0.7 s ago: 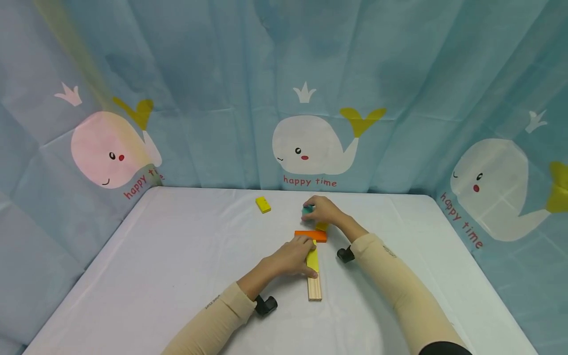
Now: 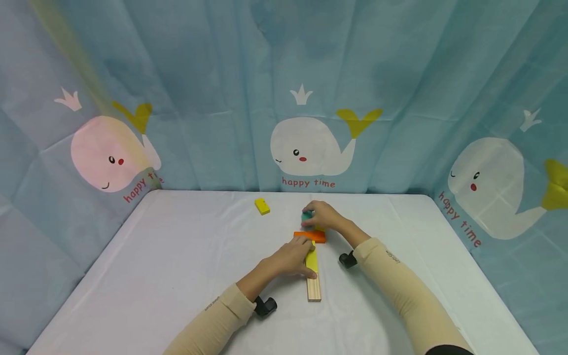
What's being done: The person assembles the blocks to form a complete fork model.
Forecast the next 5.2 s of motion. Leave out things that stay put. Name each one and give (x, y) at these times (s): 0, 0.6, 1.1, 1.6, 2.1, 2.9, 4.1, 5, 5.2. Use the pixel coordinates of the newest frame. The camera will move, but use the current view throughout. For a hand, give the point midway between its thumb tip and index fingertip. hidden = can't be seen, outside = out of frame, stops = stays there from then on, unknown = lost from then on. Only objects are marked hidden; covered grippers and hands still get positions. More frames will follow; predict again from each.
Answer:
left hand: (310, 266) (310, 267) (310, 266) (310, 267) (310, 265) (298, 249) (261, 206) stops
right hand: (296, 219) (296, 224) (297, 226) (298, 225) (299, 227) (309, 241) (302, 264) stops

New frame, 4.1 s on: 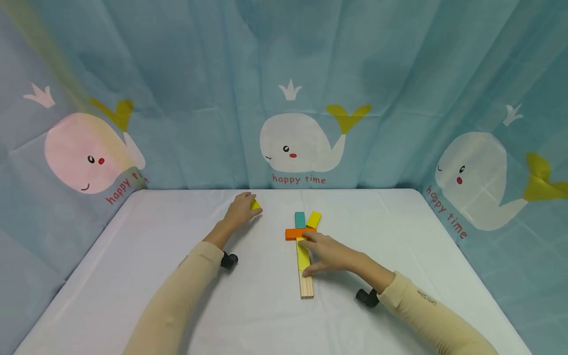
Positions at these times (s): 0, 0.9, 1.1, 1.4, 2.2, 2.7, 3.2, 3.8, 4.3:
short yellow block: (254, 204) (253, 203) (253, 203) (255, 203) (275, 208) (283, 215) (287, 217) stops
left hand: (252, 204) (248, 204) (248, 204) (251, 203) (272, 208) (281, 215) (285, 218) stops

